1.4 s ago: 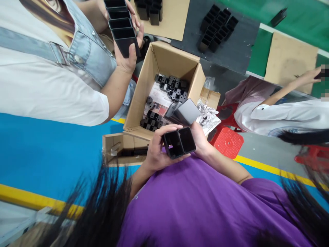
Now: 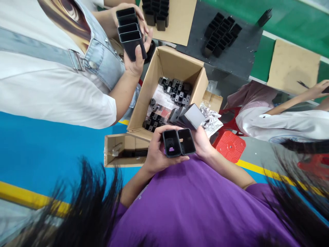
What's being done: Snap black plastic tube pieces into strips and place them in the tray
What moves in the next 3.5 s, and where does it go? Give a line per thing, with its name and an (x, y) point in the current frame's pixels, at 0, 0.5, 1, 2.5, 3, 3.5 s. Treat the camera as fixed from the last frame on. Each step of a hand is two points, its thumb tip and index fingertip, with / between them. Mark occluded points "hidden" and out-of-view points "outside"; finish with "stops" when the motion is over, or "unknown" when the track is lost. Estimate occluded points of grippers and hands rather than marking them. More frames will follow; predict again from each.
pair of black plastic tube pieces: (179, 143) (178, 143) (178, 146) hidden (159, 134) (174, 130)
bunch of black plastic tube pieces: (188, 117) (187, 118) (191, 121) (170, 147) (207, 130) (205, 129)
right hand: (189, 114)/(177, 117) (189, 113)/(172, 116) (189, 119)/(180, 117) (172, 148)/(167, 144) (206, 130)/(204, 129) (204, 128)/(204, 127)

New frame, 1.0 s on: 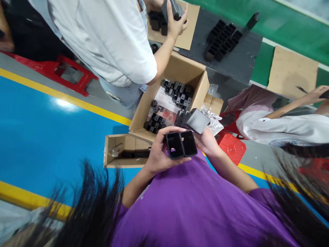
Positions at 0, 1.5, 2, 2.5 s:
pair of black plastic tube pieces: (181, 145) hidden (161, 135) (176, 131)
bunch of black plastic tube pieces: (193, 121) (172, 147) (208, 131) (206, 130)
right hand: (192, 120)/(183, 118) (174, 148)/(169, 144) (208, 132)/(205, 131) (206, 130)/(205, 129)

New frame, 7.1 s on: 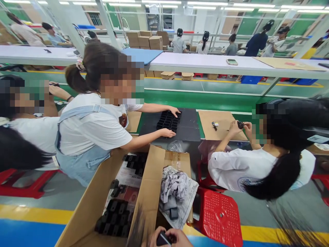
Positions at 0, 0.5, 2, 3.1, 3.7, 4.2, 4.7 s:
pair of black plastic tube pieces: (163, 239) (166, 231) outside outside outside outside outside
bunch of black plastic tube pieces: (174, 213) hidden hidden (117, 231) (110, 232) (99, 242) outside
right hand: outside/(164, 241) (163, 233)/(164, 230) (176, 211)/(179, 210) (104, 243)/(111, 238) (106, 241)/(112, 232) outside outside

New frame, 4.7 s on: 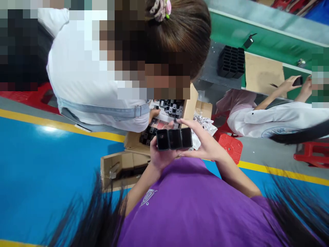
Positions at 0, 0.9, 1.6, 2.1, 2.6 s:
pair of black plastic tube pieces: (169, 139) (174, 142) (175, 145) (177, 147) (174, 146)
bunch of black plastic tube pieces: (187, 137) (194, 142) (195, 145) (196, 146) (192, 142)
left hand: (157, 134)/(171, 124) (160, 134)/(178, 126) (162, 138)/(180, 128) (164, 138)/(180, 127) (158, 140)/(174, 123)
right hand: (179, 157)/(179, 121) (181, 159)/(191, 116) (183, 162)/(188, 120) (182, 162)/(187, 121) (184, 162)/(191, 127)

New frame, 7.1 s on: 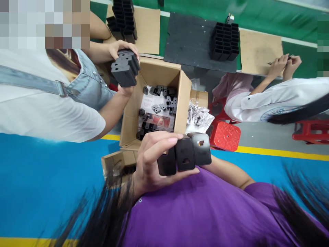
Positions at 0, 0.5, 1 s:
pair of black plastic tube pieces: (176, 156) (176, 153) (168, 143)
bunch of black plastic tube pieces: (202, 149) (200, 146) (187, 147)
left hand: (199, 178)/(180, 138) (198, 169)/(181, 133) (178, 154)/(176, 133)

